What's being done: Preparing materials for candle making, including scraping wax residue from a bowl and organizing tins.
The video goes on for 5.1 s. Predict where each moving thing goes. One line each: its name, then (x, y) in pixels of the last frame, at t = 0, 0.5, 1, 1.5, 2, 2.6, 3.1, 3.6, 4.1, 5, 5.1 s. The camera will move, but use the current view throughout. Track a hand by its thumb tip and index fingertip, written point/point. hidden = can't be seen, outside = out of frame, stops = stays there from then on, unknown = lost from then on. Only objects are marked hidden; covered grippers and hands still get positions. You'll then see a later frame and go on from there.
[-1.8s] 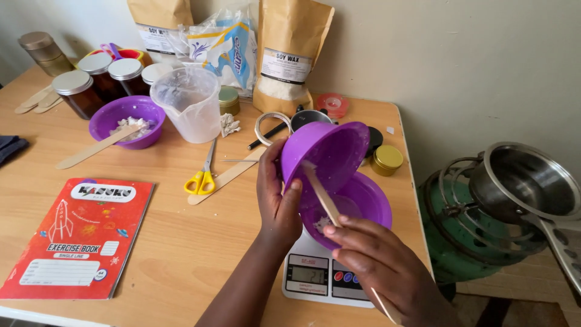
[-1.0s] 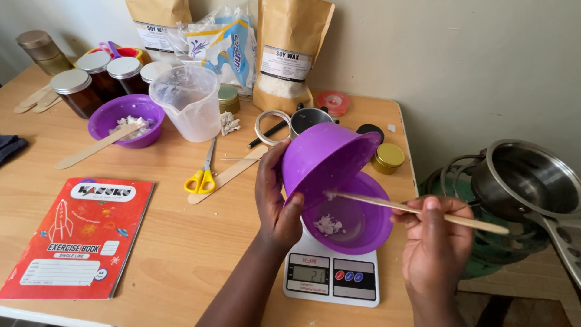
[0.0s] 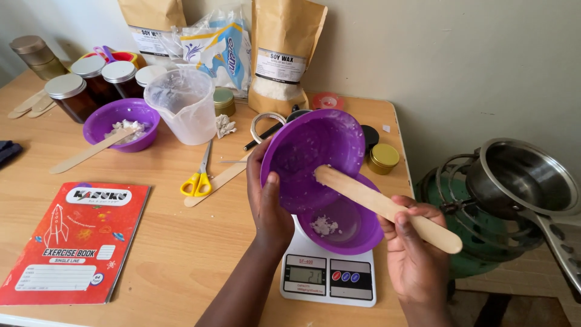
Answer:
purple plastic bowl with wax residue: (313, 160) (303, 156) (301, 156) (292, 150) (330, 165) (334, 171) (325, 165) (331, 167) (320, 165) (347, 185) (350, 186)
wide wooden stirring stick: (388, 209) (400, 211) (403, 214) (419, 216) (427, 213) (420, 213) (432, 226) (413, 227) (427, 232) stops
left hand: (275, 173)/(273, 141) (264, 164)/(268, 142) (260, 162)/(264, 142) (258, 161)/(256, 142) (309, 204)/(295, 154) (314, 213)/(299, 159) (308, 205)/(288, 156) (305, 197)/(292, 153) (289, 188)/(274, 147) (327, 222)/(319, 167) (331, 224)/(320, 168)
right hand: (401, 220)/(409, 213) (410, 217)/(422, 215) (415, 219)/(426, 217) (428, 219)/(438, 221) (447, 210)/(439, 212) (438, 207)/(430, 212) (452, 222)/(451, 224) (416, 233)/(434, 236) (436, 228)/(448, 237) (434, 230)/(438, 227) (426, 230)/(430, 226)

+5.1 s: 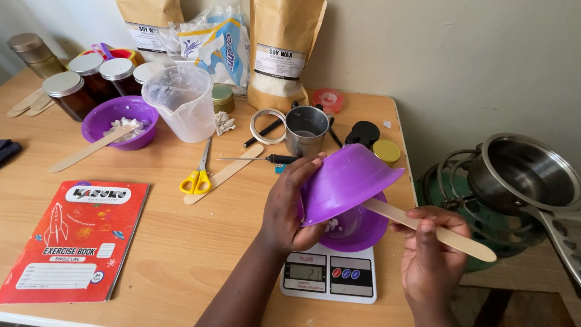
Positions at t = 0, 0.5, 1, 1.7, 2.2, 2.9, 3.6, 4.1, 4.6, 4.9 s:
purple plastic bowl with wax residue: (348, 181) (348, 179) (334, 165) (336, 171) (323, 161) (331, 166) stops
wide wooden stirring stick: (423, 227) (418, 217) (424, 219) (407, 222) (423, 220) (418, 222) (419, 222) (420, 223) stops
left hand: (329, 220)/(317, 164) (325, 216)/(316, 161) (310, 202)/(298, 151) (318, 208)/(304, 155) (299, 201)/(280, 152) (312, 207)/(293, 158) (310, 205)/(291, 157) (308, 204)/(286, 154) (301, 199)/(286, 152) (310, 205)/(291, 155)
right hand: (425, 225)/(430, 221) (451, 218)/(424, 207) (447, 224)/(437, 213) (428, 228)/(413, 216) (448, 224)/(439, 216) (435, 228)/(433, 219) (440, 228)/(436, 219) (442, 230)/(437, 221) (445, 227)/(439, 219) (445, 230)/(442, 220)

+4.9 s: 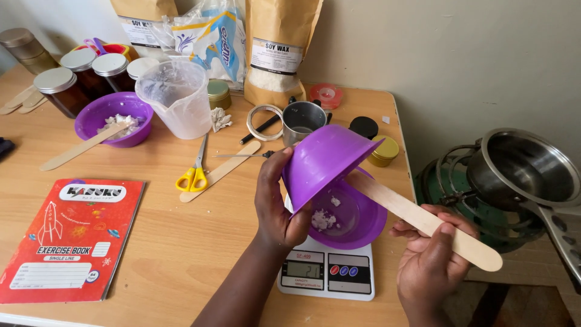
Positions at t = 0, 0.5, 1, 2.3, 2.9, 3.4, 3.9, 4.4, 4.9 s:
wide wooden stirring stick: (423, 220) (429, 223) (421, 219) (420, 221) (421, 221) (412, 224) (416, 224) (402, 215) (394, 214)
left hand: (307, 203)/(288, 153) (296, 192)/(278, 148) (290, 189)/(274, 145) (295, 188)/(279, 144) (310, 197)/(295, 149) (310, 197)/(296, 150) (300, 193)/(282, 148) stops
right hand: (445, 228)/(442, 217) (452, 229)/(448, 220) (444, 227)/(439, 217) (447, 229)/(439, 220) (444, 232)/(439, 221) (437, 234)/(427, 223) (442, 228)/(432, 220) (425, 215)/(418, 205) (399, 212)/(405, 201)

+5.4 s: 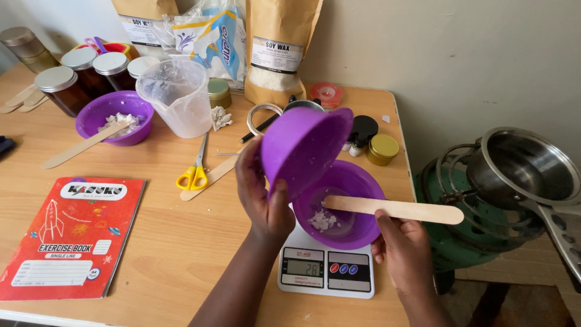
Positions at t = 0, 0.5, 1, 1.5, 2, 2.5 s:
purple plastic bowl with wax residue: (305, 151) (264, 136) (289, 149) (295, 152) (318, 166) (332, 188)
purple plastic bowl with a few wax flakes: (340, 206) (385, 157) (397, 87) (372, 89) stops
wide wooden stirring stick: (393, 209) (447, 169) (441, 93) (403, 94) (399, 93) (399, 93)
left hand: (279, 181)/(259, 140) (232, 154)/(226, 137) (249, 149)/(260, 144) (255, 152)/(268, 151) (278, 151)/(289, 165) (291, 154)/(306, 151)
right hand: (377, 213)/(377, 231) (427, 172)/(427, 172) (427, 96)/(428, 100) (390, 92)/(391, 98) (400, 142)/(390, 140) (390, 194)/(370, 179)

